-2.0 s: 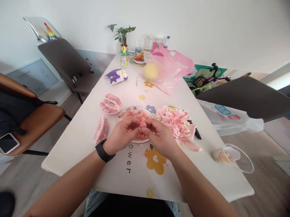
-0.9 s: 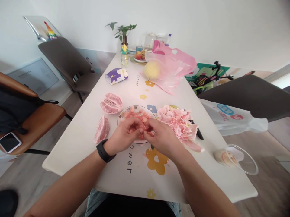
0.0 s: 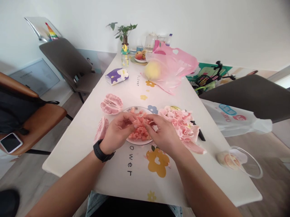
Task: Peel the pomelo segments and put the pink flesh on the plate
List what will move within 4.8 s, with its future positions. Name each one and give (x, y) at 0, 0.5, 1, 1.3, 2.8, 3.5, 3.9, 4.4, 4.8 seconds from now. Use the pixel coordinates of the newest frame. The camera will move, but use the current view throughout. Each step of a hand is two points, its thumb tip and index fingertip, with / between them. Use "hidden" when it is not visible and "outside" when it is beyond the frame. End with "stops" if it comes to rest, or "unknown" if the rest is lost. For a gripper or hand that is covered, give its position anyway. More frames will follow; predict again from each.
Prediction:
pink pomelo segment: (102, 128) (102, 128) (102, 128) (102, 128) (148, 142) (148, 134) (155, 136) (151, 135) (146, 132)
pink pomelo segment: (100, 129) (100, 129) (100, 129) (100, 129) (142, 140) (141, 131) (148, 133) (144, 132) (139, 129)
left hand: (139, 124)/(133, 123) (135, 121)/(130, 121) (130, 117)/(133, 117) (136, 124)/(137, 125) (147, 144)/(143, 131) (147, 126)/(146, 115) (155, 126)/(153, 121) (152, 127)/(144, 121) (146, 126)/(135, 121)
right hand: (145, 123)/(142, 119) (146, 123)/(143, 114) (150, 117)/(147, 119) (152, 119)/(146, 113) (154, 140)/(157, 147) (199, 136)/(194, 136) (168, 148)/(168, 139) (159, 151)/(160, 156) (157, 148)/(157, 154)

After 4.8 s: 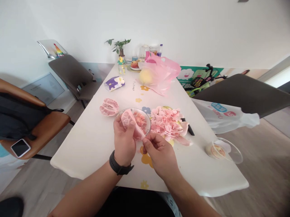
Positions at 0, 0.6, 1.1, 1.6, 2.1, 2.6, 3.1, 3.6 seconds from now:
pink pomelo segment: (133, 124) (136, 125) (149, 136) (148, 145) (149, 141) (147, 147) (146, 143) (143, 142)
pink pomelo segment: (129, 122) (133, 125) (146, 135) (145, 143) (146, 140) (145, 146) (142, 143) (138, 140)
left hand: (133, 119)/(126, 116) (134, 117)/(134, 116) (152, 134)/(150, 122) (151, 139)/(148, 129) (149, 132)/(149, 126) (148, 130)/(150, 136) (143, 132)/(146, 136) (137, 135)/(141, 140)
right hand: (144, 137)/(145, 143) (160, 137)/(153, 136) (150, 131)/(147, 127) (173, 127)/(170, 132) (156, 140)/(153, 129) (143, 144)/(146, 138) (139, 145)/(144, 141) (133, 148)/(141, 144)

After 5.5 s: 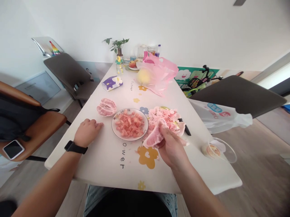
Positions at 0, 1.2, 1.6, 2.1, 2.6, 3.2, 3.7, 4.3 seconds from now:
pink pomelo segment: (155, 135) (160, 137) (159, 128) (177, 125) (166, 131) (163, 132) (165, 129) (169, 135)
right hand: (161, 123)/(157, 131) (162, 136)/(164, 134) (166, 123)/(165, 129) (185, 121)/(181, 124) (172, 126)/(166, 130) (168, 128)/(164, 133) (171, 125)/(167, 131) (174, 139)/(174, 132)

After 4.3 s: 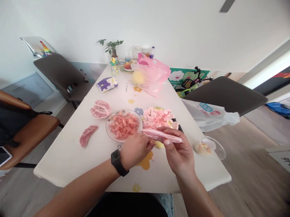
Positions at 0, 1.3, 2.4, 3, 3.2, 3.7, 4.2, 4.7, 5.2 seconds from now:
pink pomelo segment: (162, 136) (138, 130) (137, 129) (138, 130) (138, 130) (136, 131) (132, 127) (128, 126) (128, 128)
left hand: (152, 142)/(147, 147) (137, 130)/(140, 126) (135, 127)/(138, 124) (136, 127)/(139, 125) (135, 126)/(140, 126) (133, 126)/(139, 126) (130, 122)/(135, 120) (131, 123)/(131, 132) (129, 121)/(133, 128)
right hand: (166, 140)/(165, 133) (142, 134)/(141, 141) (141, 134)/(139, 140) (140, 135)/(143, 139) (141, 135)/(143, 138) (138, 133)/(140, 138) (140, 125)/(142, 129) (131, 132)/(133, 135) (141, 125)/(146, 131)

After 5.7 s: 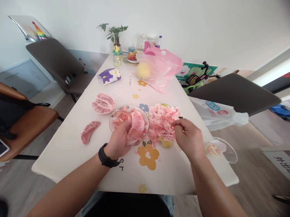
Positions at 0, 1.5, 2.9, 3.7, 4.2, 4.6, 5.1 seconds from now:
pink pomelo segment: (136, 127) (139, 141) (140, 137) (140, 135) (141, 131) (136, 126) (133, 127)
left hand: (136, 118)/(144, 123) (145, 130)/(140, 140) (146, 125)/(143, 137) (143, 123)/(145, 134) (144, 126)/(147, 126) (137, 123)/(141, 125) (135, 119)/(140, 128)
right hand: (176, 124)/(171, 125) (145, 135)/(146, 141) (147, 131)/(149, 138) (146, 124)/(149, 129) (150, 120)/(153, 127) (148, 128)/(153, 135) (169, 128)/(168, 129)

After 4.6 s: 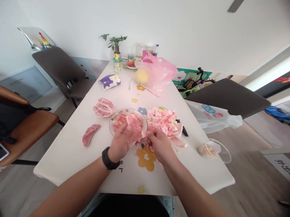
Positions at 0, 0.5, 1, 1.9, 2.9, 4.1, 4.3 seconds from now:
pink pomelo segment: (135, 128) (132, 128) (136, 131) (139, 145) (141, 143) (143, 141) (142, 141)
left hand: (135, 125)/(139, 127) (133, 121)/(138, 130) (134, 129)/(143, 129) (143, 139)/(148, 139) (144, 140)/(150, 137) (143, 139)/(151, 135) (143, 138)/(151, 134)
right hand: (146, 130)/(150, 137) (165, 130)/(165, 131) (167, 128)/(163, 126) (151, 135)/(150, 140) (151, 132)/(149, 136) (155, 123)/(155, 126) (149, 128)/(151, 128)

